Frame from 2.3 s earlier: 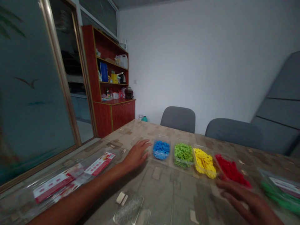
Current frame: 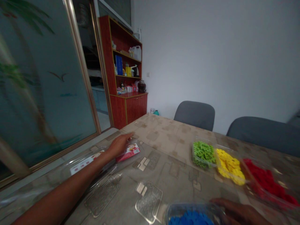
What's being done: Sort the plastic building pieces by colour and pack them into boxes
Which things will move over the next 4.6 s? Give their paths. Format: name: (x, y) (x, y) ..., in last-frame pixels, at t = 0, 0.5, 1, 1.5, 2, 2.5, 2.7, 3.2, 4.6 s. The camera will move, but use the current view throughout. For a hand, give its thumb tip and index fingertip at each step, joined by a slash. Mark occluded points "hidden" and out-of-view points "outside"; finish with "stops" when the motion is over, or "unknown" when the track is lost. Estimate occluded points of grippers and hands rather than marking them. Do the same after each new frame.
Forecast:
clear box of blue pieces: (193, 218) (193, 218) outside outside outside outside outside outside outside
clear lid with pink-red label: (127, 151) (134, 165) (186, 213) outside outside outside outside outside outside
left hand: (128, 143)/(134, 135) (141, 144)/(148, 139) (185, 176)/(199, 172) (187, 189)/(197, 177) (174, 202)/(177, 205) (177, 202)/(175, 209) (178, 203)/(173, 209) (182, 199)/(175, 203) outside

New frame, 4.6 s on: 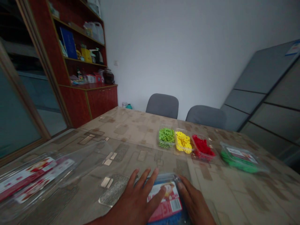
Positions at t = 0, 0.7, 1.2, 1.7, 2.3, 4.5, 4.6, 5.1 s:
clear box of blue pieces: (165, 207) (158, 202) (158, 199) (178, 195) (259, 193) (258, 191) stops
clear lid with pink-red label: (162, 199) (157, 196) (158, 194) (177, 192) (260, 187) (258, 184) stops
left hand: (152, 216)/(167, 190) (148, 199)/(158, 187) (151, 202)/(157, 187) unknown
right hand: (178, 182)/(172, 174) (165, 200)/(158, 180) (165, 205)/(156, 180) (186, 211)/(177, 175) (266, 207)/(250, 174) (286, 190)/(288, 202) (288, 192)/(288, 202) (291, 187)/(280, 190)

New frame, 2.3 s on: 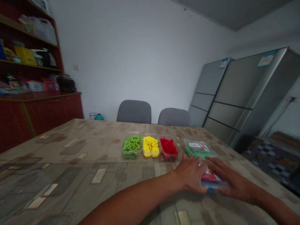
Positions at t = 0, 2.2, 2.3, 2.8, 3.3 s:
left hand: (210, 193)/(205, 171) (198, 169)/(199, 170) (199, 170)/(200, 171) (201, 168)/(197, 176) (204, 168)/(201, 176)
right hand: (215, 190)/(204, 163) (225, 169)/(228, 179) (226, 170)/(228, 179) (228, 166)/(224, 170) (219, 160)/(217, 166)

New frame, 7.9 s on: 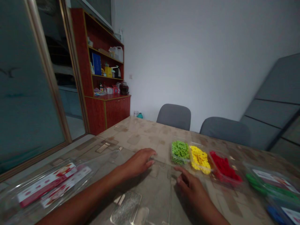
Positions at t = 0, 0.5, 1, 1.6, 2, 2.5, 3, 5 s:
clear box of light green pieces: (180, 152) (180, 152) (171, 162) (174, 186) (161, 219) outside outside (163, 223)
clear lid with dark red label: (48, 184) (48, 184) (48, 184) (48, 184) (48, 184) (48, 184) (48, 184) (48, 161)
left hand: (152, 164)/(157, 157) (164, 172)/(169, 163) (157, 154)/(159, 145) (157, 163)/(163, 157) (152, 185)/(153, 183) (151, 189)/(152, 195) (120, 165)/(122, 156) (68, 133)/(75, 133)
right hand: (176, 178)/(173, 172) (182, 170)/(181, 157) (186, 164)/(187, 172) (191, 176)/(188, 169) (185, 206)/(180, 193) (184, 209)/(176, 206) (189, 193)/(182, 202) (188, 193)/(186, 196)

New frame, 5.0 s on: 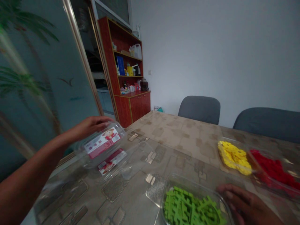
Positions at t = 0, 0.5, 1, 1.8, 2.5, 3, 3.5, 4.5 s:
clear box of light green pieces: (193, 209) (198, 215) (191, 215) (194, 214) (196, 216) (199, 220) (201, 223) (203, 224)
clear lid with dark red label: (102, 143) (184, 204) (196, 210) (195, 211) (197, 213) (201, 217) (201, 217) (197, 213)
left hand: (110, 124)/(114, 124) (205, 181)/(205, 173) (174, 166)/(171, 163) (174, 176)/(170, 176) (175, 178)/(171, 180) (177, 182)/(173, 184) (176, 186)/(181, 180) outside
right hand: (222, 188)/(217, 191) (228, 196)/(214, 181) (221, 198)/(212, 191) (223, 194)/(213, 193) (222, 192)/(213, 195) (219, 187)/(224, 206) unknown

